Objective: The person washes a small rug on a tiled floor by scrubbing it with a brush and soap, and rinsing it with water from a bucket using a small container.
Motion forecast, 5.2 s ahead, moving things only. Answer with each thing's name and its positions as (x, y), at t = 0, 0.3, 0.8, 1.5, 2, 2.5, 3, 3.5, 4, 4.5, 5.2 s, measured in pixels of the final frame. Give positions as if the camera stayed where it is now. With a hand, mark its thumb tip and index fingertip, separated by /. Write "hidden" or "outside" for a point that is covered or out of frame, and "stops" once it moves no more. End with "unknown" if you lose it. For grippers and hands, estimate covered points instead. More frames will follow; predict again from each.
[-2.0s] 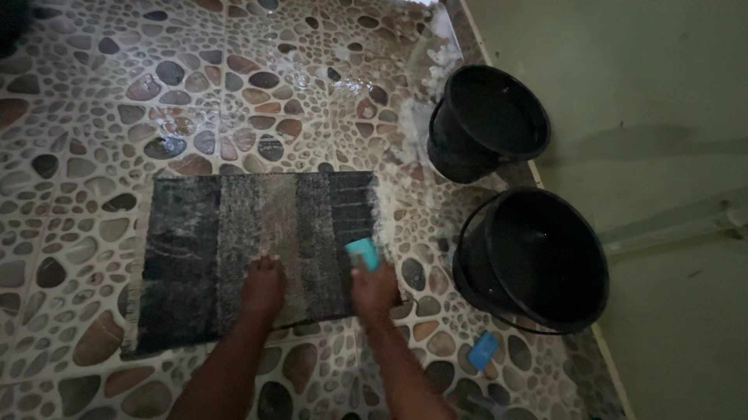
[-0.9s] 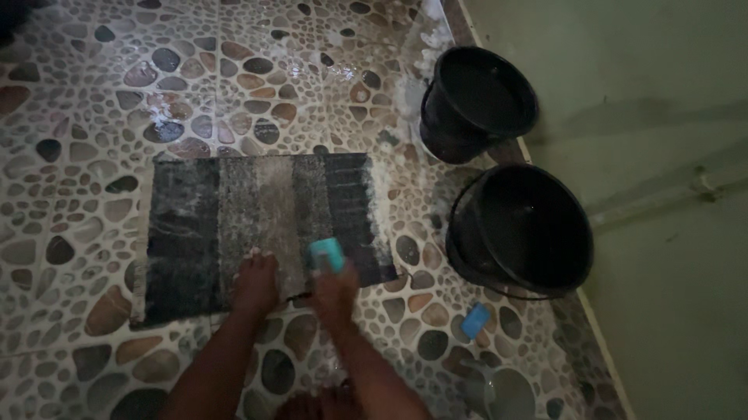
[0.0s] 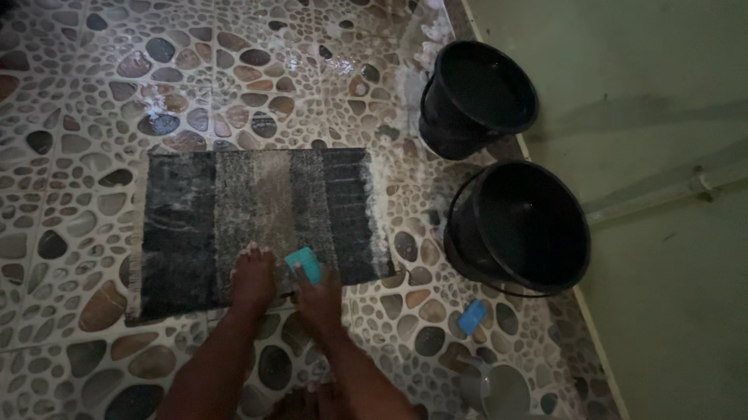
teal scrub brush: (305, 266) (384, 250) (343, 249) (323, 244) (363, 228) (319, 232) (317, 224) (369, 207) (305, 220) (347, 198) (341, 189)
left hand: (265, 279)/(265, 249) (265, 281)/(267, 250) (266, 279)/(266, 251) (275, 287)/(267, 250) (267, 285)/(264, 248) (265, 270)/(264, 251) (264, 276)/(262, 255) (265, 276)/(265, 254) (267, 248)/(263, 228) (270, 254)/(266, 227) (260, 250)/(266, 222)
right hand: (300, 288)/(304, 265) (373, 262)/(382, 245) (336, 266)/(343, 252) (316, 263)/(320, 244) (353, 241)/(361, 223) (315, 248)/(331, 233) (312, 232)/(324, 229) (358, 218)/(366, 202) (301, 239)/(302, 217) (335, 212)/(342, 195) (334, 208)/(340, 193)

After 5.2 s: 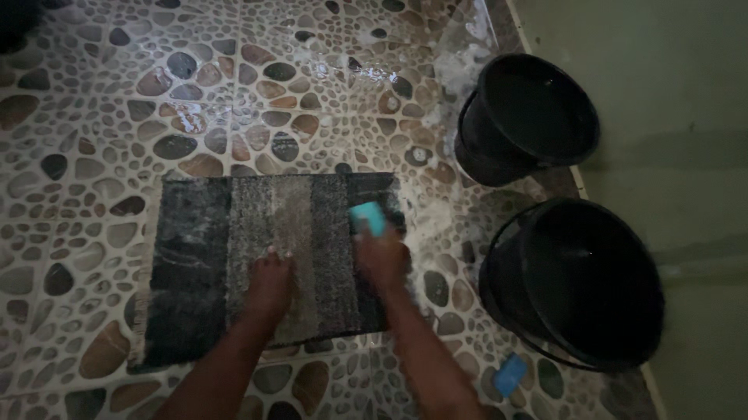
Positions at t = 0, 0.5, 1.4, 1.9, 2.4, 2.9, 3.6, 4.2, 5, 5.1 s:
teal scrub brush: (369, 220) (410, 209) (370, 200) (391, 193) (354, 195) (403, 186) (381, 173) (400, 173) (404, 204) (410, 206)
left hand: (279, 287)/(287, 255) (279, 284)/(289, 252) (279, 285)/(286, 258) (281, 286)/(285, 258) (306, 243)/(299, 201) (306, 243)/(298, 199) (307, 243)/(299, 201) (308, 243)/(299, 201) (303, 247)/(297, 205) (302, 247)/(295, 210)
right hand: (360, 242)/(367, 224) (400, 223)/(409, 206) (360, 217)/(364, 199) (381, 206)/(388, 186) (345, 214)/(350, 193) (390, 198)/(398, 182) (372, 188)/(379, 172) (389, 185)/(398, 170) (393, 220)/(401, 201) (396, 217)/(407, 201)

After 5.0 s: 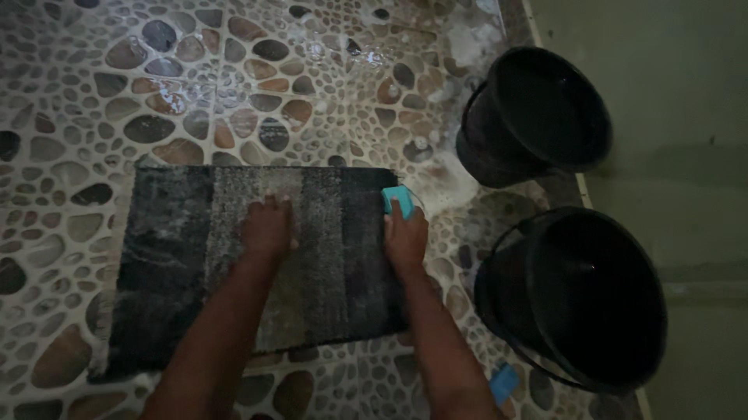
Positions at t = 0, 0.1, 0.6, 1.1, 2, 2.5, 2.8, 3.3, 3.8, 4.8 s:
teal scrub brush: (399, 203) (406, 205) (384, 227) (325, 266) (402, 289) (312, 305) (408, 296) (397, 295) (412, 293) (423, 303)
left hand: (289, 244)/(284, 198) (288, 244)/(282, 203) (285, 255)/(281, 222) (287, 296)/(283, 262) (271, 301)/(275, 268) (275, 301)/(272, 266) (276, 311)/(271, 266) (279, 306)/(274, 265) (276, 308)/(273, 268) (278, 307)/(273, 273)
right hand: (387, 219)/(396, 199) (390, 216)/(402, 199) (375, 246)/(381, 229) (321, 292)/(327, 269) (391, 311)/(399, 290) (303, 341)/(309, 312) (392, 317)/(404, 297) (383, 313)/(396, 294) (396, 312)/(409, 294) outside

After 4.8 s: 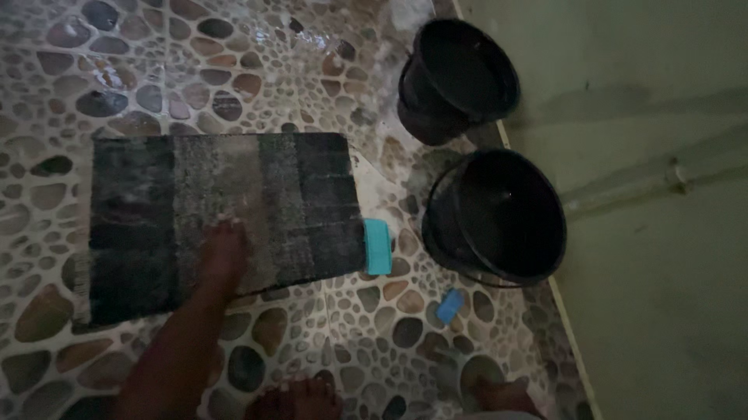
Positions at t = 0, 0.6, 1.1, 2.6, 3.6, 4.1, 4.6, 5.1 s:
teal scrub brush: (376, 246) (376, 246) (376, 246) (376, 246) (376, 246) (376, 246) (376, 246) (352, 221)
translucent plastic jug: (483, 378) (561, 215) hidden (299, 204) (402, 182) (399, 192) stops
left hand: (244, 255)/(237, 226) (240, 246)/(236, 221) (239, 256)/(234, 226) (255, 197)/(260, 203) (255, 173)/(256, 179) (284, 190)/(280, 195) (223, 231)/(227, 216) (197, 263)/(196, 246)
right hand: (502, 417)/(509, 414) (566, 262)/(577, 255) (477, 216)/(479, 206) (327, 240)/(318, 228) (404, 200)/(406, 199) (251, 190)/(252, 191) (269, 210)/(264, 205) (335, 236)/(350, 212)

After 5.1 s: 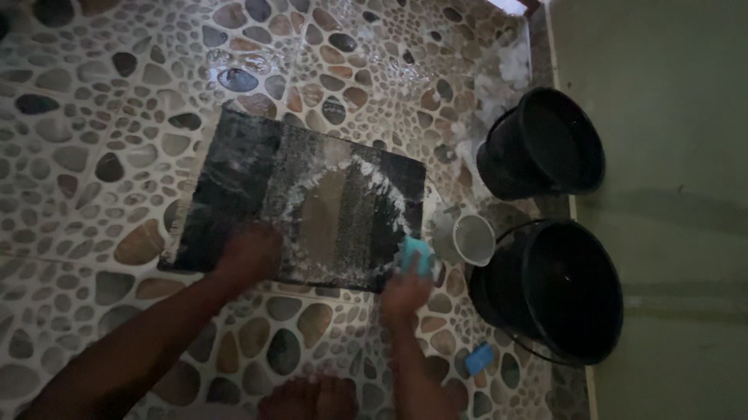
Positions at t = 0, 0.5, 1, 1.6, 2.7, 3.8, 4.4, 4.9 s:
striped dark rug: (304, 208) (304, 208) (297, 210) (289, 227) (294, 225) (273, 208) (278, 205) (274, 197)
teal scrub brush: (415, 259) (346, 212) (302, 237) (294, 253) (370, 216) (357, 222) (330, 224) (348, 218)
left hand: (272, 259)/(274, 242) (252, 275)/(258, 236) (241, 260)/(256, 221) (278, 295)/(279, 296) (260, 243)/(234, 197) (252, 241)/(278, 190) (277, 259)/(261, 204) (281, 288)/(261, 221)
right hand: (397, 270)/(420, 251) (335, 233)/(336, 210) (294, 262)/(300, 236) (300, 265)/(296, 241) (361, 230)/(368, 209) (341, 235)/(354, 215) (317, 246)/(330, 222) (341, 234)/(342, 212)

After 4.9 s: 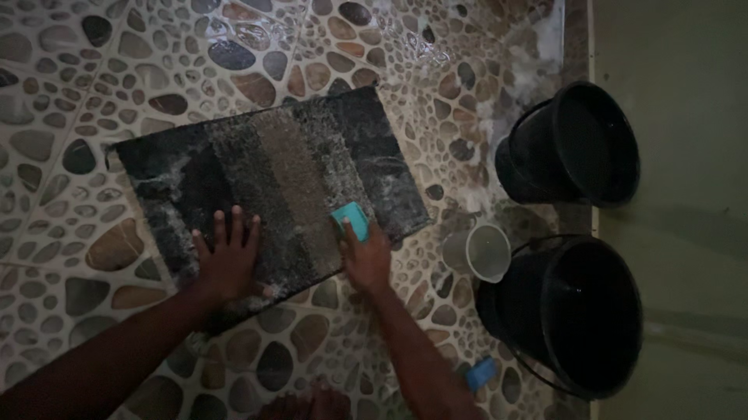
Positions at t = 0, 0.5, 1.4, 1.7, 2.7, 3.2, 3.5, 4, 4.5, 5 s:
teal scrub brush: (352, 223) (367, 220) (342, 218) (373, 213) (412, 200) (428, 199) (314, 207) (348, 188) (400, 178) (344, 189)
left hand: (271, 296)/(254, 218) (268, 295)/(253, 219) (282, 263)/(287, 199) (284, 267)/(289, 199) (285, 264)/(289, 198) (283, 266)/(286, 199) (286, 263)/(265, 189) (285, 266)/(262, 189) (285, 266)/(257, 187) (282, 266)/(254, 186)
right hand: (342, 243)/(346, 219) (362, 241)/(365, 221) (339, 238)/(338, 213) (366, 231)/(371, 213) (402, 213)/(413, 195) (412, 212)/(425, 194) (311, 231)/(313, 207) (345, 202)/(351, 203) (385, 191)/(395, 172) (340, 208)/(352, 196)

